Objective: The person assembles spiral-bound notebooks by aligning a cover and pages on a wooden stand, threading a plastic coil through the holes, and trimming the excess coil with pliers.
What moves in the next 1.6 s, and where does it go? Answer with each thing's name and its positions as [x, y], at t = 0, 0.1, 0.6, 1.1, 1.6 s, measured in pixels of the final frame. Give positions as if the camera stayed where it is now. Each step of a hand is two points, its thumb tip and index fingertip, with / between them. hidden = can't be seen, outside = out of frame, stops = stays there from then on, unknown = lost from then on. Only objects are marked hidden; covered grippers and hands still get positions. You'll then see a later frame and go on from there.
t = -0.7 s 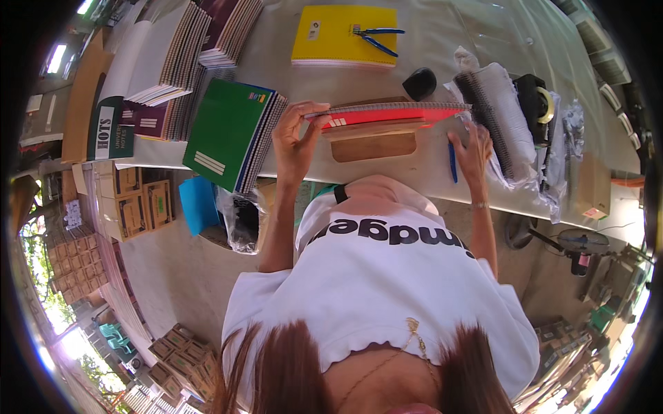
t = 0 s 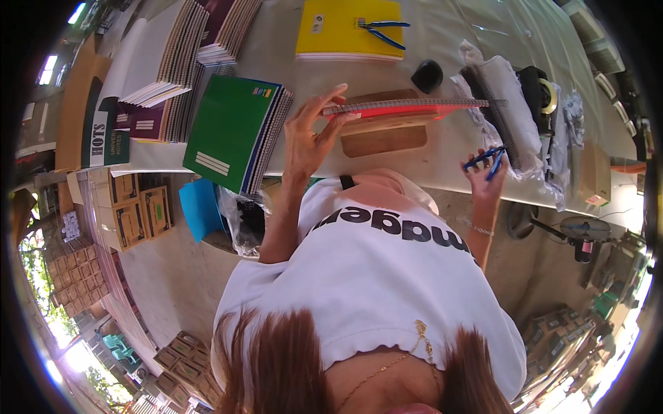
red spiral-bound notebook: [402, 108] [408, 107] [411, 103] [410, 101] [411, 97]
blue-handled cutting pliers: [491, 158] [493, 155] [383, 130] [356, 134] [359, 147]
right hand: [500, 153]/[491, 146] [507, 152]/[488, 139] [374, 154]/[386, 110] [360, 153]/[366, 111] [355, 149]/[345, 143]

